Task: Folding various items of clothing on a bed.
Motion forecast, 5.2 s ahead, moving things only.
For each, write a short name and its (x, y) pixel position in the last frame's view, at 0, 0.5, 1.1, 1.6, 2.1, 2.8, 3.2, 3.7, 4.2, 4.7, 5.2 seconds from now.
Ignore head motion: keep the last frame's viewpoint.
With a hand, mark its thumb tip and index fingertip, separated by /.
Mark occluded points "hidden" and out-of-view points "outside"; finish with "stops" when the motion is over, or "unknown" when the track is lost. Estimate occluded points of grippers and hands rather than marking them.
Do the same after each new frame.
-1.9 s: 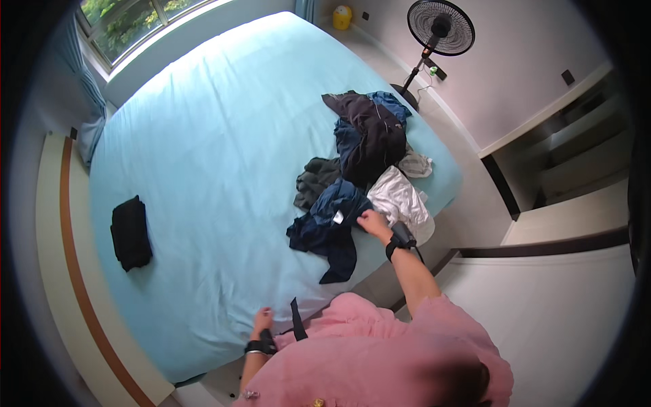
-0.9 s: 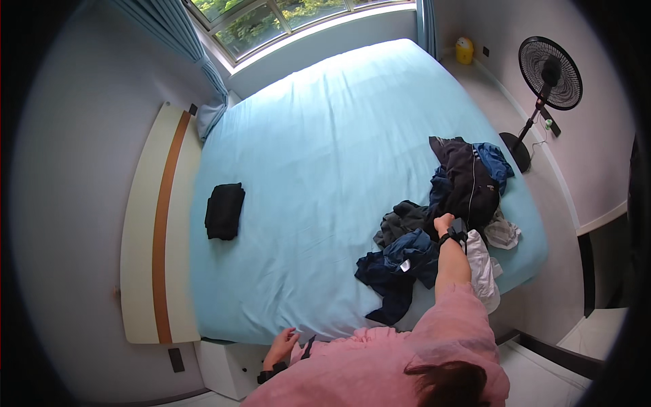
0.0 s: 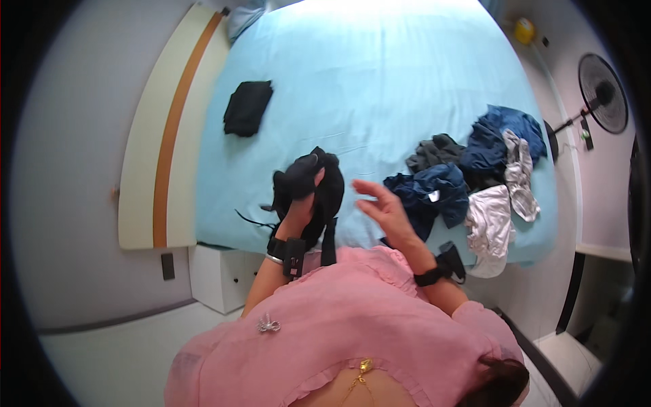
black shorts with white stripes: (307, 188) (286, 174) (303, 195) (270, 179) (273, 153) (302, 172) (276, 152) (288, 164) (279, 141) (305, 157) (323, 195)
left hand: (318, 177)/(323, 171) (261, 161)/(291, 153) (246, 153)/(253, 151) (197, 156)/(198, 153) (164, 155)/(175, 151) (278, 157)/(282, 150) (189, 151)/(181, 137) (194, 165)/(200, 157) (189, 130)/(197, 123) (264, 218)/(266, 213) (284, 261)/(280, 255)
right hand: (355, 207)/(350, 186) (312, 215)/(327, 186) (369, 168)/(364, 153) (398, 172)/(396, 160) (397, 79)/(376, 56) (324, 119)/(291, 105) (425, 100)/(416, 77) (413, 109)/(407, 101) (388, 65)/(380, 60) (406, 188)/(408, 175) (401, 246)/(404, 234)

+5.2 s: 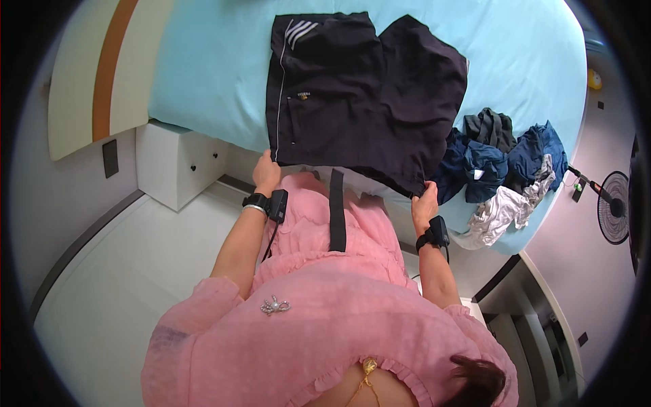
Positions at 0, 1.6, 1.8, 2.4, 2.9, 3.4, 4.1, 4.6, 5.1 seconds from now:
black shorts with white stripes: (366, 104) (362, 95) (364, 94) (357, 96) (348, 88) (346, 79) (374, 85) (374, 80) (357, 92)
left hand: (274, 162)/(269, 151) (310, 157)/(311, 139) (302, 161)/(307, 153) (297, 43)/(301, 28) (289, 31)/(284, 25) (274, 26)/(270, 20) (404, 37)/(398, 32) (402, 45)/(402, 24) (387, 170)/(403, 154)
right hand: (418, 193)/(427, 183) (389, 181)/(402, 181) (400, 185)/(409, 175) (448, 87)/(455, 75) (452, 59)/(455, 56) (366, 23)/(371, 23) (461, 79)/(462, 83) (455, 67)/(454, 69) (454, 66)/(453, 67)

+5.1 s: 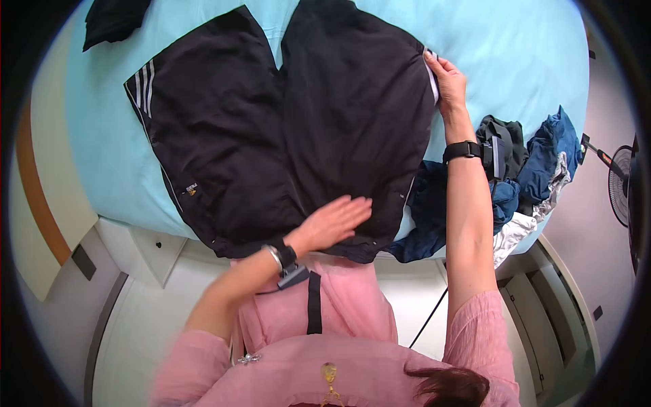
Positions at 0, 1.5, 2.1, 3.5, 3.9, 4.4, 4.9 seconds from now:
black shorts with white stripes: (290, 137) (313, 144) (363, 134) (366, 148) (348, 171) hidden hidden
left hand: (356, 231)/(373, 207) outside (337, 150)/(334, 133) (286, 236)/(269, 230) (280, 248)/(289, 239) unknown
right hand: (431, 56)/(429, 56) (277, 260)/(282, 245) (373, 259)/(383, 242) (351, 248)/(356, 239) (365, 262)/(363, 247) unknown

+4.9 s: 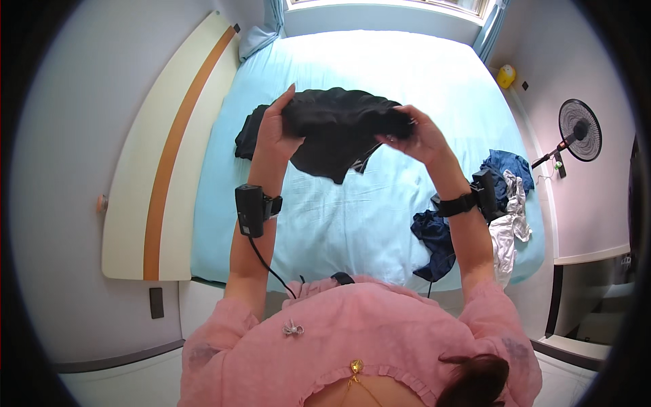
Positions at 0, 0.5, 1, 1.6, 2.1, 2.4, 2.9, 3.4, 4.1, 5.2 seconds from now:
black shorts with white stripes: (341, 127) (376, 131) (374, 157) (314, 177) (276, 206) (325, 182) (347, 199) (338, 230) (328, 242) (366, 230)
left hand: (291, 90)/(301, 96) (353, 120)/(286, 83) (352, 131)/(372, 106) (263, 146)/(274, 99) (172, 184)/(168, 136) (172, 162)/(173, 150) (209, 183)/(215, 176) (282, 234)/(268, 233) (284, 262)/(282, 263) (383, 279)/(372, 263)
right hand: (400, 108)/(391, 112) (399, 99)/(393, 99) (384, 168)/(387, 159) (365, 215)/(371, 208) (367, 220)/(371, 213) (437, 162)/(442, 157) (473, 167)/(469, 157) (401, 216)/(412, 215) (421, 268)/(429, 265) (391, 242)/(392, 237)

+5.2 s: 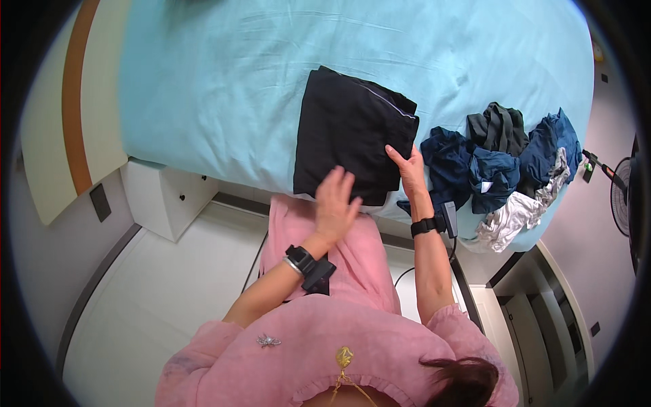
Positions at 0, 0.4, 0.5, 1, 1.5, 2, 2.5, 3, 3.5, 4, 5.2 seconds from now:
black shorts with white stripes: (353, 135) (348, 134) (348, 134) (310, 132) hidden outside outside stops
crumpled blue and navy clothing: (465, 178) (465, 178) (465, 178) (465, 178) (465, 178) (465, 178) (465, 178) (457, 171) (429, 151) stops
gray and orange plaid garment: (497, 128) (497, 128) (497, 128) (497, 128) (497, 128) (497, 128) (497, 128) (497, 128) (497, 141) (509, 145) (194, 207)
left hand: (358, 201)/(349, 174) (312, 179)/(297, 165) (314, 180)/(308, 165) (271, 148)/(274, 144) unknown
right hand: (388, 148)/(393, 136) (371, 166)/(387, 163) (369, 171)/(379, 166) (390, 140)/(378, 137) unknown

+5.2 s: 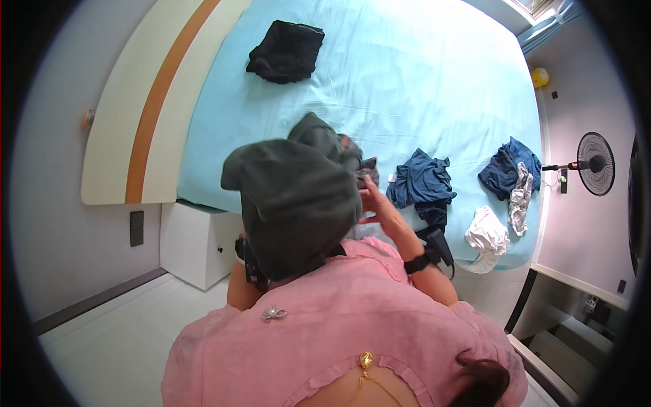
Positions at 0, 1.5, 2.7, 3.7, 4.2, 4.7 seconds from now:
crumpled blue and navy clothing: (422, 184) (422, 184) (413, 187) (486, 162) stops
gray and orange plaid garment: (297, 193) (350, 184) (338, 193) (348, 208) (305, 169) (311, 168)
left hand: (258, 197)/(279, 190) (341, 165)/(363, 160) (293, 219)/(300, 216) (351, 239)/(342, 210) (288, 194)/(306, 159) (259, 157)/(265, 138)
right hand: (366, 181)/(353, 195) (365, 211)/(358, 207) (412, 192)/(432, 202) (340, 193)/(338, 206) (387, 135)/(369, 154) (400, 126)/(389, 134)

